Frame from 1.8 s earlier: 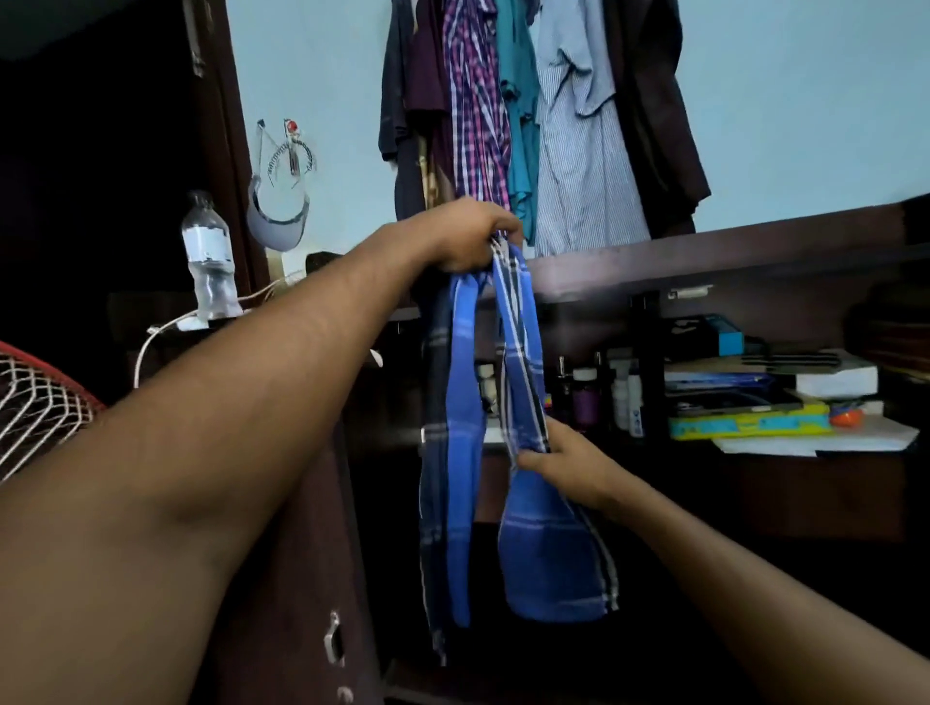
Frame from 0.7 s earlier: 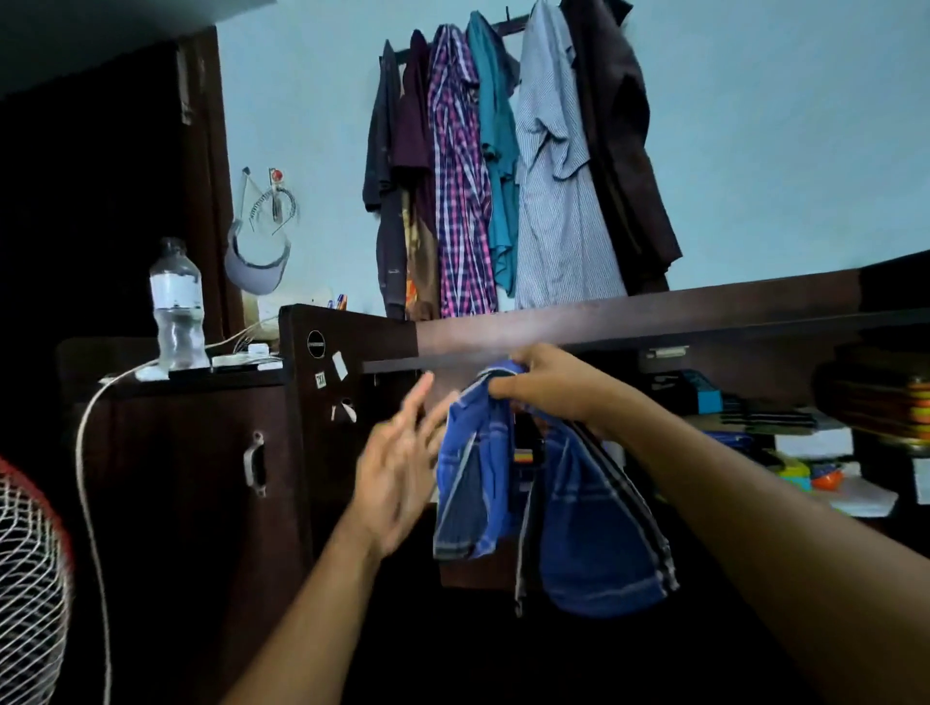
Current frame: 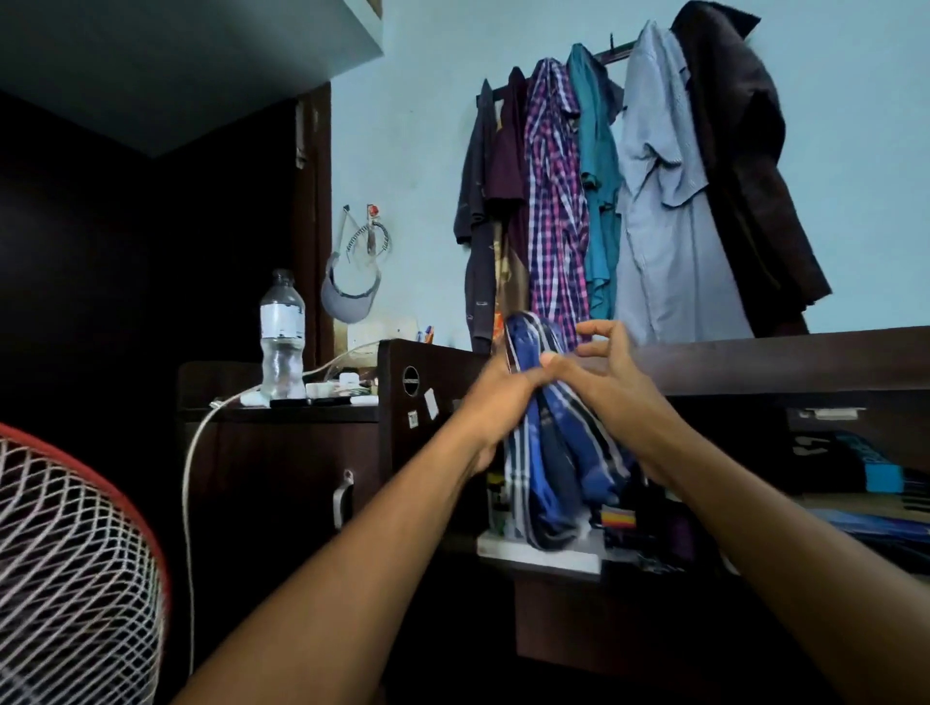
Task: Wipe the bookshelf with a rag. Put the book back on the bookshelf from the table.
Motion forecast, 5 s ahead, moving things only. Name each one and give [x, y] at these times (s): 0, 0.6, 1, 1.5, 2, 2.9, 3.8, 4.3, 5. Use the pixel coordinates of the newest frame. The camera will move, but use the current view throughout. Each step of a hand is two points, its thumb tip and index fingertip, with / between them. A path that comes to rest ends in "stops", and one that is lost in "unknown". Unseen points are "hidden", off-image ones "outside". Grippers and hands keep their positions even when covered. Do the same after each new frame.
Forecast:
blue plaid rag: [559, 433] [427, 383] [439, 383] hidden hidden hidden hidden hidden hidden
left hand: [562, 369]/[562, 348] [448, 308]/[427, 271] [454, 320]/[430, 317] outside unknown
right hand: [545, 355]/[573, 333] [428, 370]/[417, 331] [444, 360]/[454, 324] outside unknown

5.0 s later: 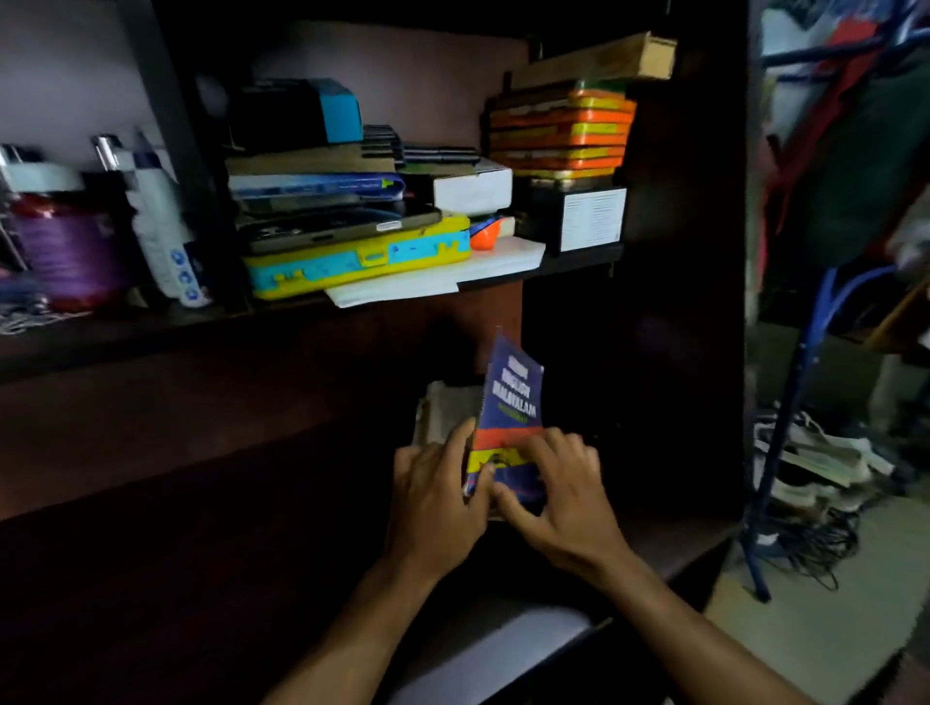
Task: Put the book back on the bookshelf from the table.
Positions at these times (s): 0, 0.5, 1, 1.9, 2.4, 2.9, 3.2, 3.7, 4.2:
Hindi English Malayalam dictionary: [509, 417] [549, 371] [522, 331] [518, 349] stops
worn coverless thick book: [445, 417] [477, 443] [477, 443] [469, 442] [453, 423] [449, 413] [441, 420] [402, 410] [479, 404]
white printed paperback book: [492, 556] [452, 502] stops
left hand: [491, 462]/[475, 419] [482, 456]/[485, 407] [483, 457]/[473, 431] [454, 443]/[431, 425] [454, 444]/[426, 394] [477, 451]/[407, 388] [436, 420]/[420, 400] [430, 427]/[391, 411] [491, 460]/[455, 401]
right hand: [493, 480]/[512, 453] [589, 430]/[586, 421] [554, 374]/[559, 369] [499, 415]/[507, 440] [492, 426]/[485, 417] [495, 427]/[487, 399] [484, 451]/[480, 403] [432, 460]/[427, 418] [448, 471]/[486, 418]

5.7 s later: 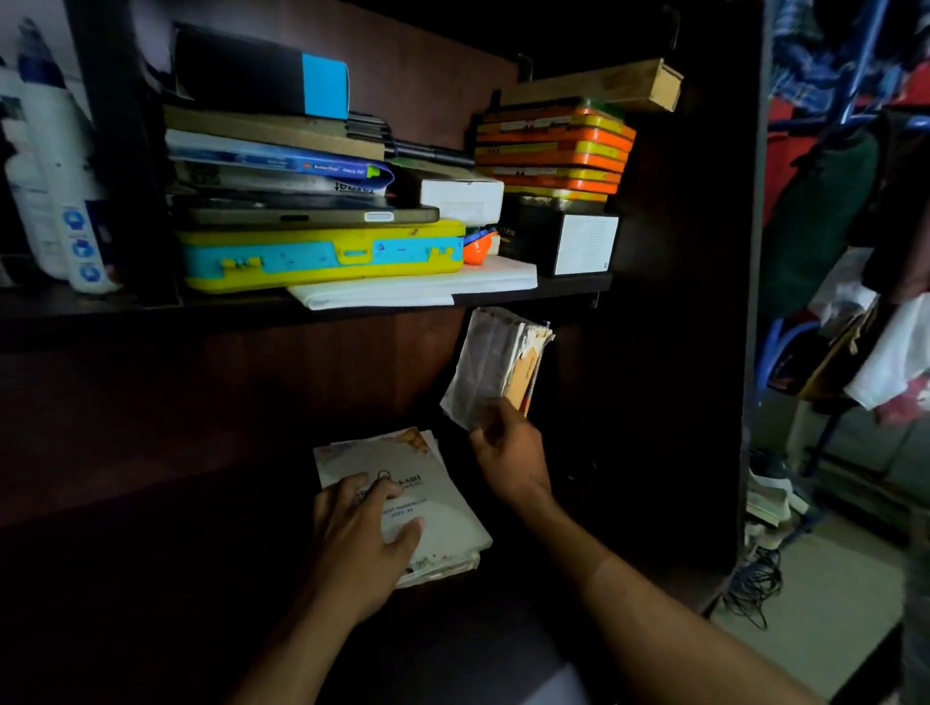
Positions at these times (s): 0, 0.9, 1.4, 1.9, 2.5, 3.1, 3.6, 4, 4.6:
worn coverless thick book: [497, 371] [523, 359] stops
right hand: [479, 431]/[480, 409] [520, 482]/[523, 454] unknown

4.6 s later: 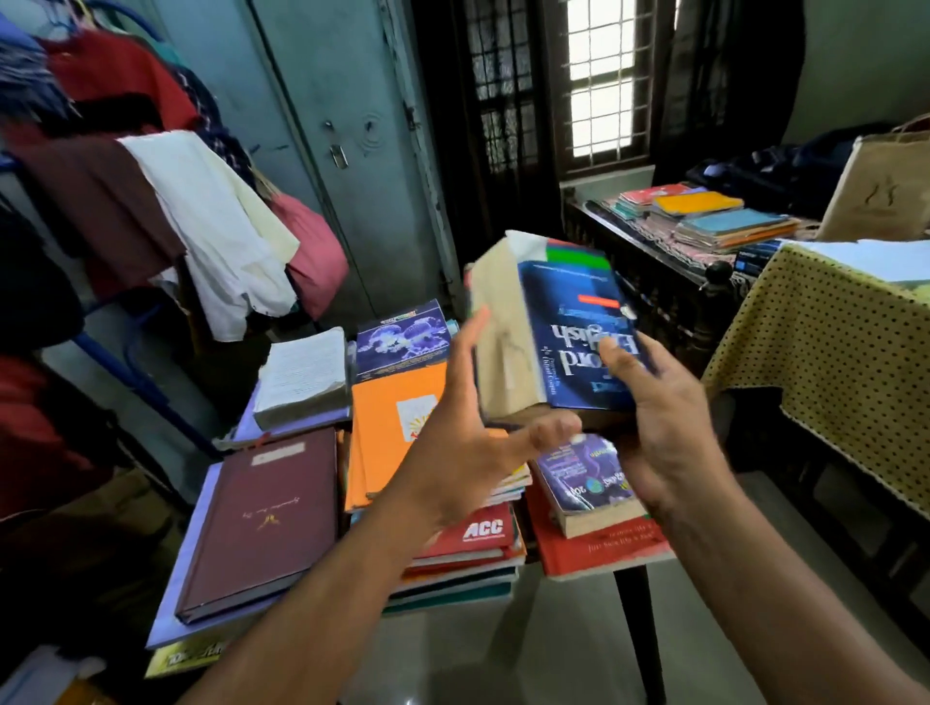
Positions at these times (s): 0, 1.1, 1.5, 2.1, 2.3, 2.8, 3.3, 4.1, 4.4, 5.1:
blue Oxford English dictionary: [559, 331] outside outside outside outside outside outside stops
thick purple paperback book: [589, 483] [589, 483] [589, 483] [589, 483] [589, 483] [589, 483] [589, 483] [589, 483] [589, 483] [614, 441]
left hand: [580, 423]/[502, 310] outside outside outside outside outside outside [400, 492]/[395, 452] [605, 583]/[592, 526] [712, 625]/[638, 486]
right hand: [600, 343]/[597, 326] outside outside outside outside outside outside [368, 469]/[367, 451] [599, 452]/[612, 432] [622, 389]/[622, 369]

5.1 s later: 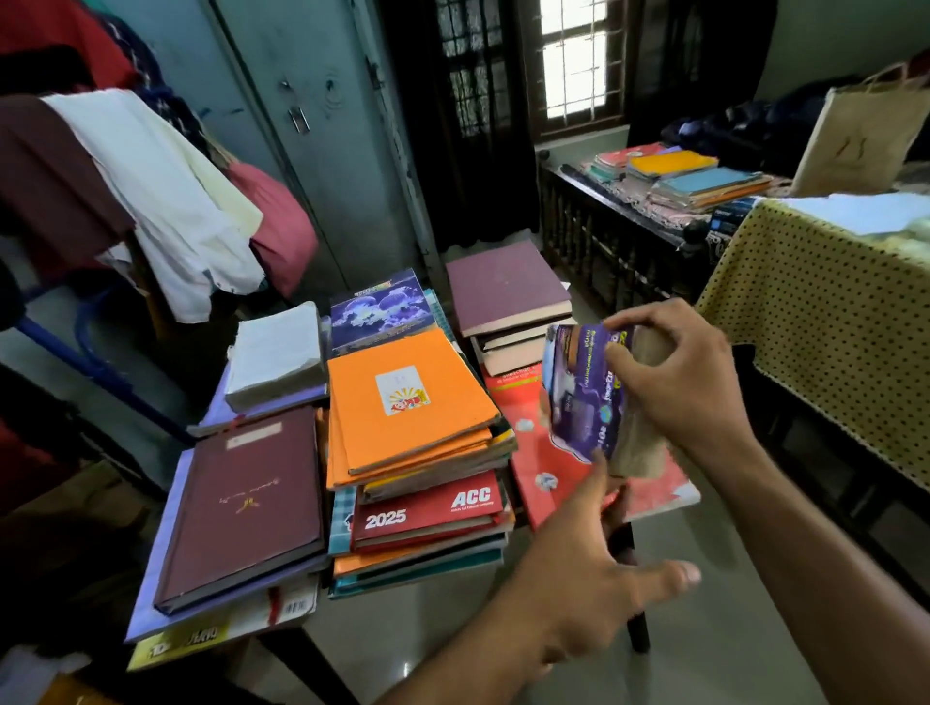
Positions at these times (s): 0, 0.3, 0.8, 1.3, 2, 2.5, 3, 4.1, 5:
thick purple paperback book: [603, 395] [503, 341] [37, 507] outside outside outside outside outside hidden
left hand: [701, 572]/[624, 442] [580, 447]/[592, 405] [34, 508]/outside outside outside outside outside outside [308, 463]/[303, 415]
right hand: [606, 346]/[605, 325] [496, 285]/[478, 262] outside outside outside outside outside outside [336, 481]/[318, 446]

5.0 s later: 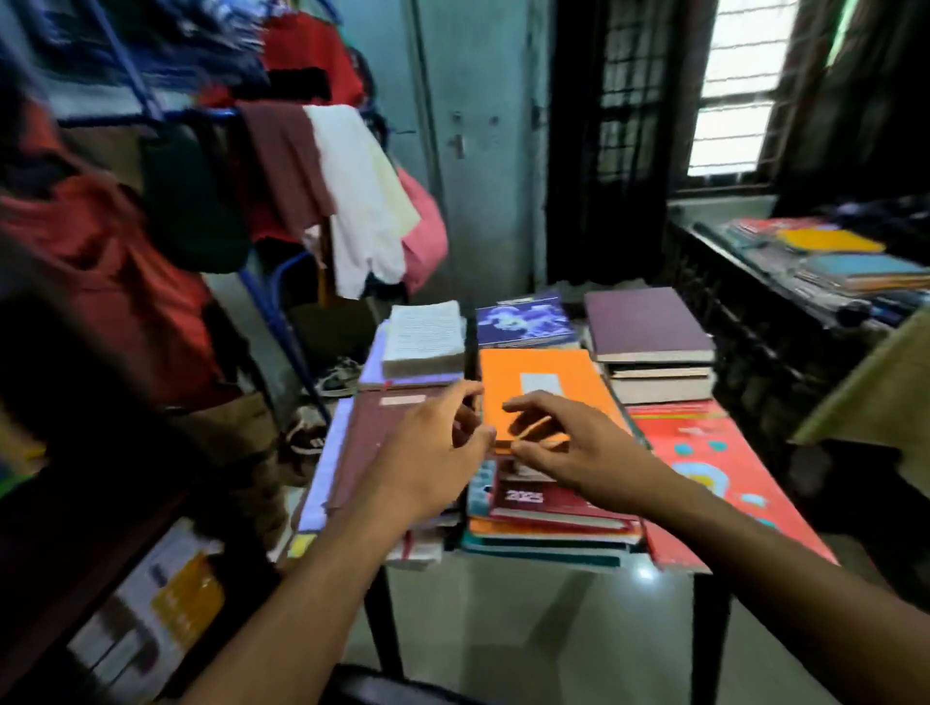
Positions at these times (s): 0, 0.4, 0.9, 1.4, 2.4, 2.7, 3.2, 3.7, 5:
orange notebook with sun label: [545, 387] [545, 387] [557, 397] [541, 404] outside outside outside outside outside
stack of orange notebooks: hidden [566, 450] [574, 454] [554, 464] outside outside outside outside outside
left hand: [490, 426]/[489, 387] [537, 413]/[508, 375] [546, 412]/[514, 389] [531, 416]/[505, 409] outside outside outside outside outside
right hand: [513, 448]/[500, 415] [614, 427]/[628, 399] [616, 411]/[617, 403] [602, 430]/[603, 416] [64, 563]/[85, 532] outside outside outside outside

